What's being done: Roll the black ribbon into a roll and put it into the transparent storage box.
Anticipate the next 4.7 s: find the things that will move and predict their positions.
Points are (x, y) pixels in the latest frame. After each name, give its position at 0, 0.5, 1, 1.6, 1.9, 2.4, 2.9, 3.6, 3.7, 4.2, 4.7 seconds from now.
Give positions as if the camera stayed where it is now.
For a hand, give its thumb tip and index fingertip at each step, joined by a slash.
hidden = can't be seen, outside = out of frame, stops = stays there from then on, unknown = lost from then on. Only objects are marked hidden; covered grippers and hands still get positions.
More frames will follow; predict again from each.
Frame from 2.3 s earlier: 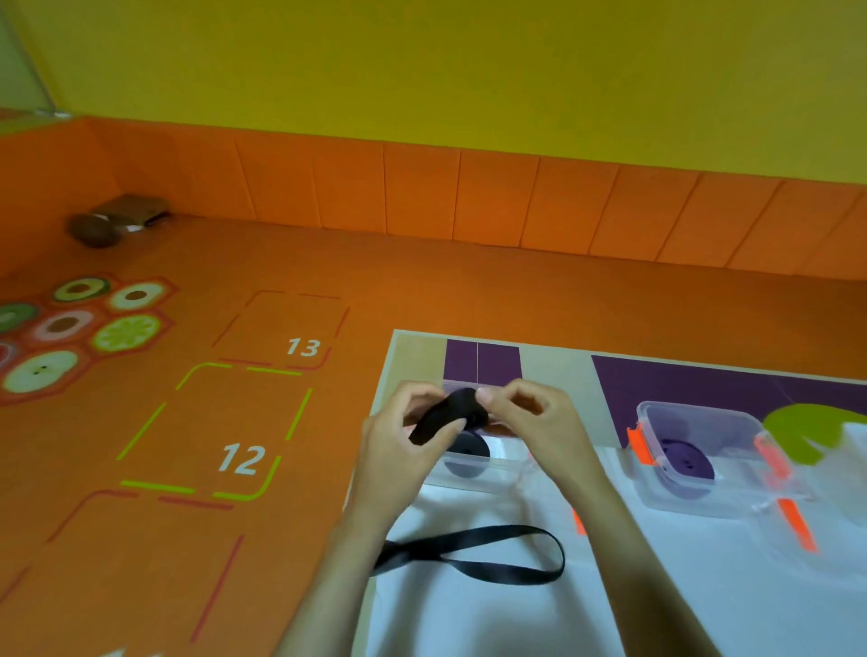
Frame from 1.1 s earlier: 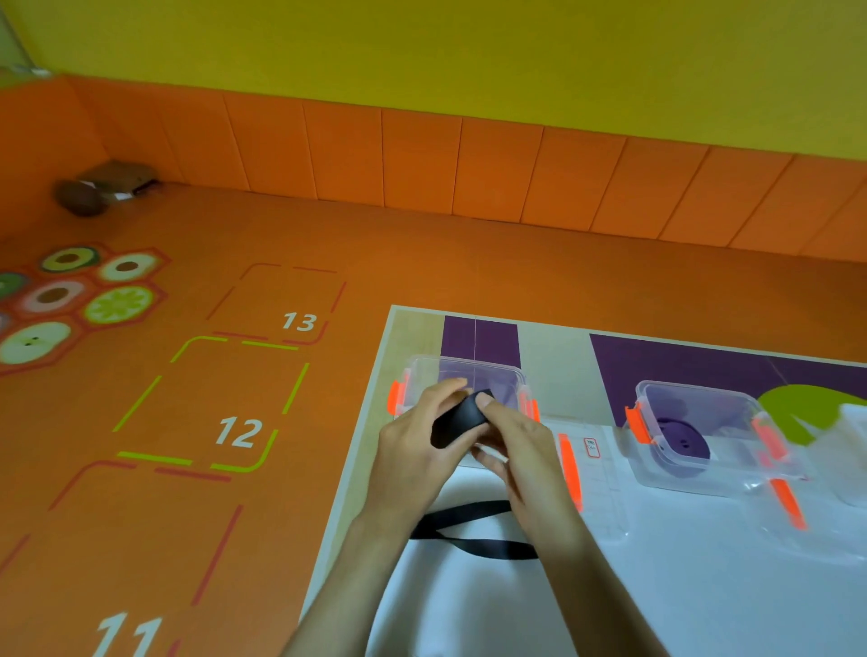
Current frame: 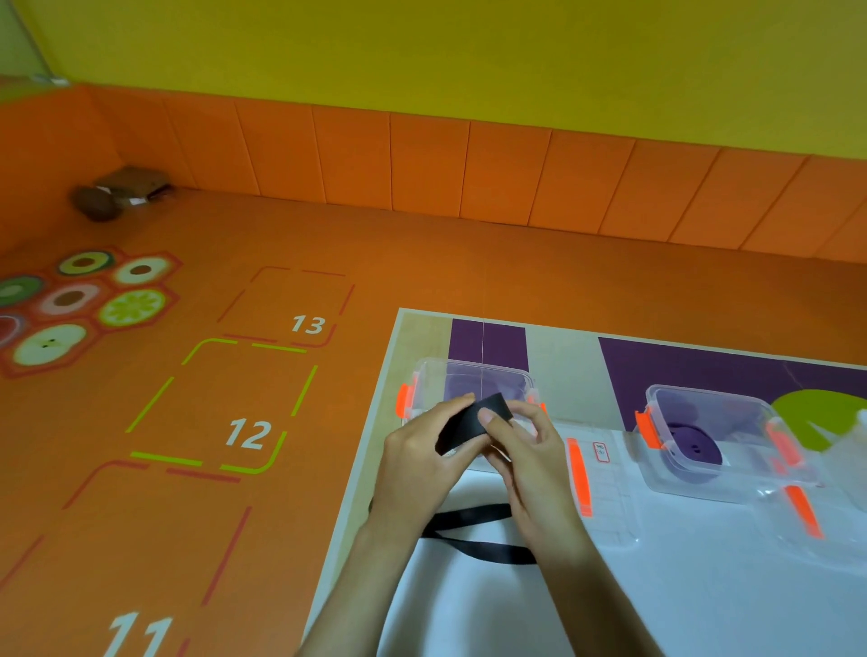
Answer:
black ribbon: (470, 423) (475, 424) (477, 425) (473, 433) (467, 447) (469, 427) (471, 396) (481, 379) (478, 376) (485, 388) (498, 419)
left hand: (488, 432)/(468, 398) (491, 435)/(471, 400) (488, 439)/(472, 405) (481, 445)/(474, 413) (480, 460)/(470, 425) (466, 451)/(458, 420) (475, 424)/(466, 388) (497, 401)/(479, 363) (499, 390)/(479, 352) (474, 397)/(455, 370) (482, 427)/(461, 394)
right hand: (485, 416)/(493, 410) (490, 419)/(502, 408) (497, 415)/(490, 430) (475, 434)/(489, 414) (476, 441)/(484, 446) (472, 427)/(484, 424) (467, 404)/(500, 379) (491, 366)/(508, 365) (495, 359)/(498, 366) (498, 387)/(498, 377) (497, 423)/(493, 398)

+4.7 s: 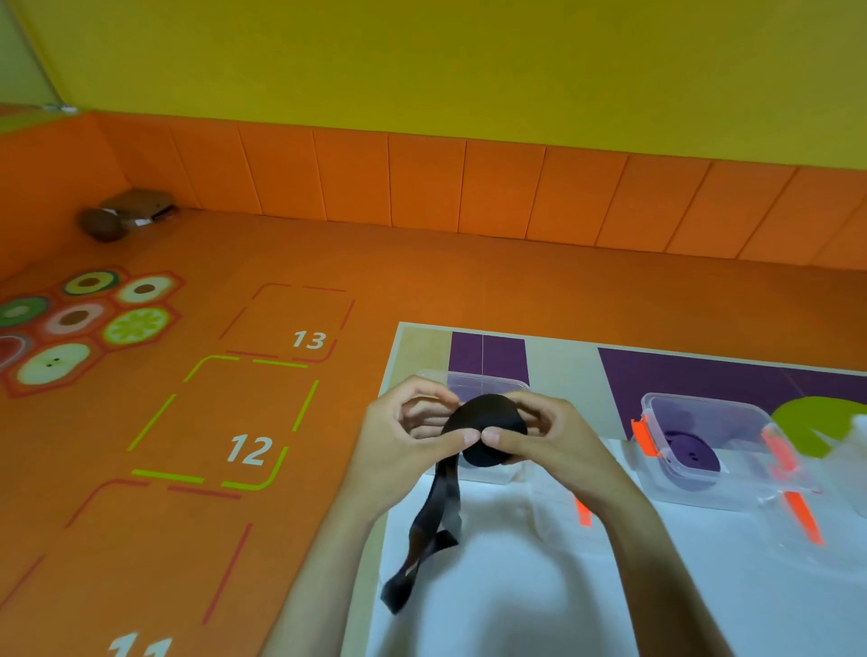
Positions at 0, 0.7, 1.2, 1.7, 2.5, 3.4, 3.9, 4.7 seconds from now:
black ribbon: (488, 425) (469, 422) (470, 414) (450, 385) (464, 424) (518, 403) (545, 421) (498, 410)
left hand: (472, 434)/(452, 402) (461, 432)/(434, 385) (448, 424)/(442, 392) (431, 388)/(417, 368) (437, 428)/(438, 402) (421, 563)/(422, 543) (349, 518)/(357, 516) (394, 466)/(398, 442)
right hand: (486, 430)/(483, 405) (479, 423)/(475, 399) (486, 401)/(484, 390) (479, 384)/(463, 376) (480, 411)/(475, 392) (542, 395)/(538, 385) (566, 413)/(570, 407) (518, 411)/(522, 389)

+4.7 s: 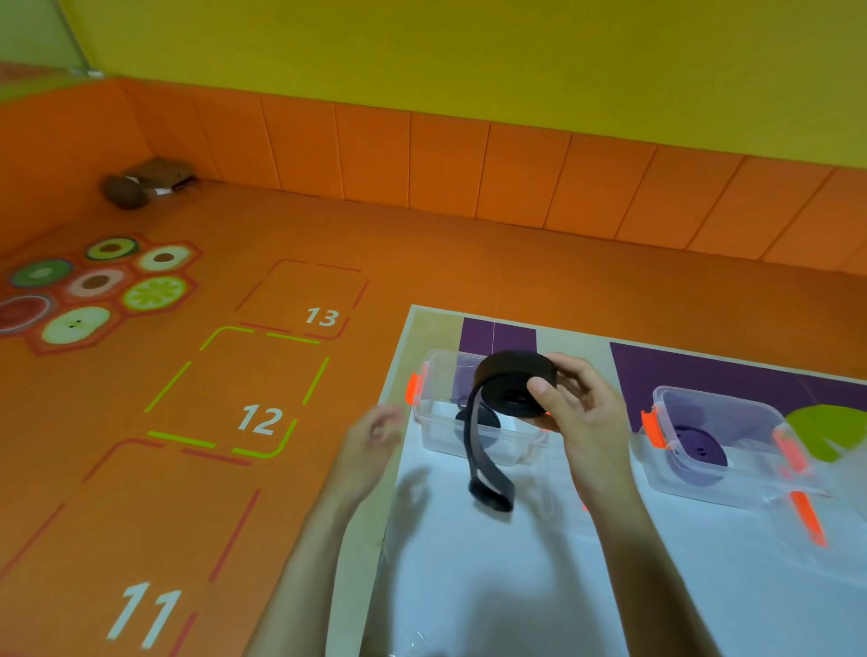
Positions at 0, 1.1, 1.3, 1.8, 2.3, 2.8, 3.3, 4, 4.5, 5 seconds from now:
black ribbon: (515, 383) (489, 393) (494, 395) (504, 406) (525, 417) (556, 407) (573, 433) (504, 418) (441, 397) (401, 419)
left hand: (406, 435)/(412, 412) (466, 385)/(465, 357) (473, 382)/(468, 367) (498, 405)/(481, 368) (509, 409)/(505, 379) (533, 407)/(524, 375) (563, 438)/(556, 397) (481, 424)/(474, 399) (407, 397)/(408, 380) (375, 398)/(377, 390)
right hand: (534, 386)/(540, 364) (515, 407)/(520, 388) (517, 409)/(520, 380) (516, 414)/(524, 371) (545, 412)/(548, 382) (584, 417)/(578, 395) (602, 430)/(592, 412) (533, 428)/(526, 408) (461, 412)/(464, 390) (393, 435)/(400, 430)

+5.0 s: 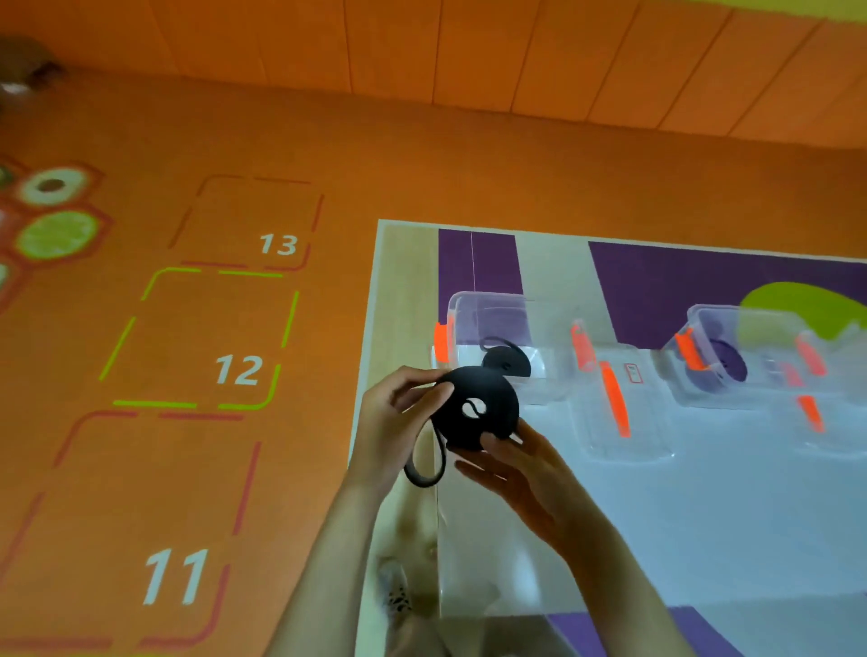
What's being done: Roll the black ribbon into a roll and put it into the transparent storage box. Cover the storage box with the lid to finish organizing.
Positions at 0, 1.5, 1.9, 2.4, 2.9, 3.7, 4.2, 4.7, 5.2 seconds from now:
black ribbon: (475, 408) (516, 341) (510, 360) stops
clear lid with orange handle: (615, 400) (615, 400) (615, 400) (615, 400) (615, 400) (615, 400) (617, 400) (657, 435) (674, 414)
left hand: (446, 392)/(445, 380) (505, 339)/(491, 332) (498, 356)/(494, 345) (492, 356)/(484, 336) (477, 368)/(481, 369) (526, 434)/(532, 409) (539, 433)/(545, 409) (554, 406)/(560, 399) (565, 381)/(571, 370)
right hand: (482, 438)/(473, 419) (526, 345)/(534, 341) (513, 368)/(522, 370) (525, 361)/(531, 362) (577, 361)/(573, 351) (622, 407)/(626, 376) (628, 417)/(630, 407) (650, 452)/(667, 436) (671, 436)/(688, 424)

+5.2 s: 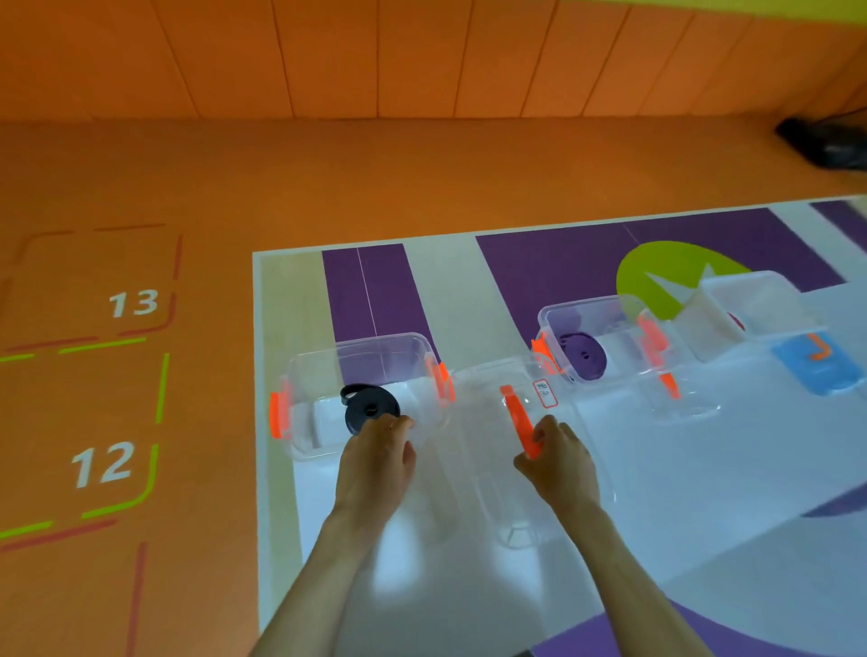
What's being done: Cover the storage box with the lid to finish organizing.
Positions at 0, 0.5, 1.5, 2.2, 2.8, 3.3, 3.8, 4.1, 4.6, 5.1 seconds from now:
clear lid with orange handle: (526, 436) (384, 395) (366, 388) stops
clear lid with orange handle: (668, 379) (668, 379) (668, 379) (668, 379) (668, 379) (668, 379) (668, 379) (668, 379) (658, 367) (704, 398)
left hand: (400, 441)/(408, 424) (304, 432)/(284, 403) (297, 421)/(289, 419) (293, 427)/(296, 414) (409, 465)/(413, 439) (580, 496)/(582, 471) (611, 435)/(614, 415) (621, 417)/(619, 393) stops
right hand: (525, 463)/(537, 447) (407, 405)/(397, 379) (426, 371)/(439, 342) (432, 380)/(437, 361) (543, 419)/(538, 410) (683, 436)/(677, 427) (708, 399)/(699, 392) (694, 378)/(685, 367) (664, 372)/(668, 355) (709, 404)/(710, 391)

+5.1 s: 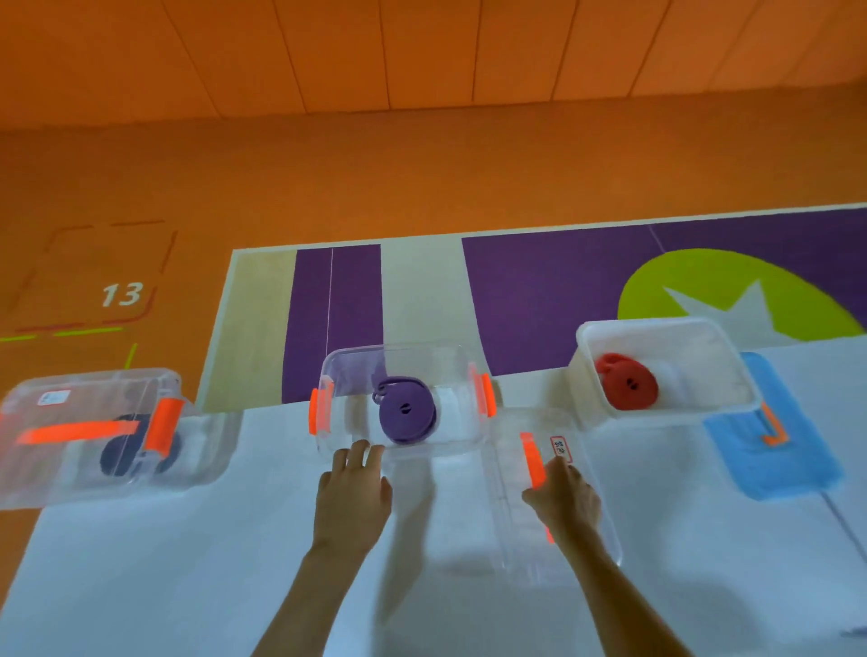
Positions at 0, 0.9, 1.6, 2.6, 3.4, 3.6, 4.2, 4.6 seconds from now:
clear lid with orange handle: (542, 485) (497, 436) (399, 396) stops
blue lid with orange handle: (771, 428) (771, 428) (771, 428) (771, 428) (771, 428) (771, 428) (790, 426) outside
left hand: (379, 504)/(376, 471) (345, 451)/(344, 432) (316, 418)/(319, 408) (328, 425)/(319, 409) (568, 504)/(574, 483) (631, 500)/(634, 480) (672, 508)/(674, 486) (688, 452)/(684, 432)
right hand: (535, 497)/(551, 478) (494, 458)/(502, 425) (413, 404)/(403, 380) (468, 395)/(484, 376) (727, 485)/(720, 474) (777, 477)/(768, 461) (800, 434)/(782, 430) outside

